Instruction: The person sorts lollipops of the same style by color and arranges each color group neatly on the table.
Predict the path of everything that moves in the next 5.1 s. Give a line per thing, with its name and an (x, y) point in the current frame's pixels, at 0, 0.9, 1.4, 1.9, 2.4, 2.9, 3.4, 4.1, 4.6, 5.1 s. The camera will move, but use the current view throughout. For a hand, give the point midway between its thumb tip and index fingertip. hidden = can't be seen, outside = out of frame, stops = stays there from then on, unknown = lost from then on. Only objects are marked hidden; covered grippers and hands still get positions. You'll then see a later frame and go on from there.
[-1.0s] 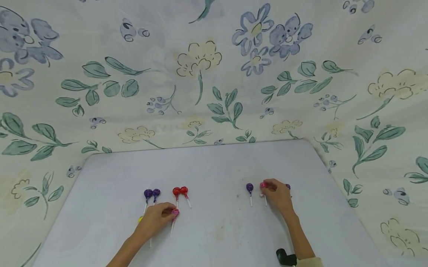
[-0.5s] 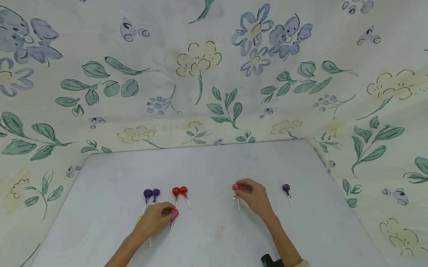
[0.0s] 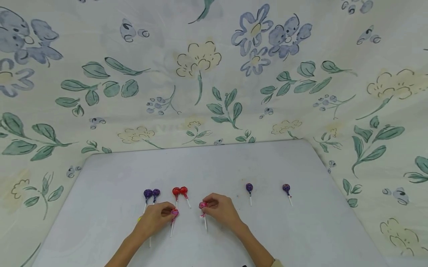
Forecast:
pink lollipop: (203, 208) (187, 217) stops
left hand: (166, 212) (166, 212) (166, 212) (166, 212) (167, 209) (165, 201) (186, 195) (209, 189) (219, 187) (227, 185)
right hand: (192, 204) (176, 212) (174, 213) (174, 213) (174, 212) (180, 208) (213, 193) (261, 185) (280, 183) (277, 185)

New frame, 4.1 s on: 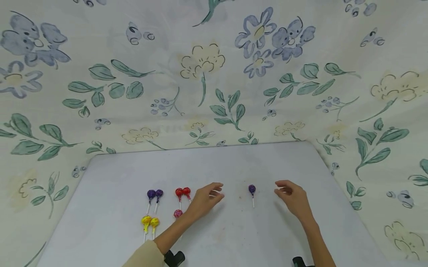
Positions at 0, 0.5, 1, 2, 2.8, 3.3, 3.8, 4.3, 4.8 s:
purple lollipop: (252, 191) (252, 191) (252, 191) (253, 191) (248, 193) (231, 192) (208, 191) stops
purple lollipop: (289, 192) (289, 192) (289, 192) (290, 191) (289, 192) (289, 192) (289, 192) (288, 191) (268, 186)
left hand: (212, 190) (222, 188) (230, 186) (242, 186) (238, 189) (220, 188) (199, 187) stops
right hand: (263, 186) (283, 184) (280, 186) (278, 189) (277, 189) (278, 189) (278, 189) (277, 188) (259, 182)

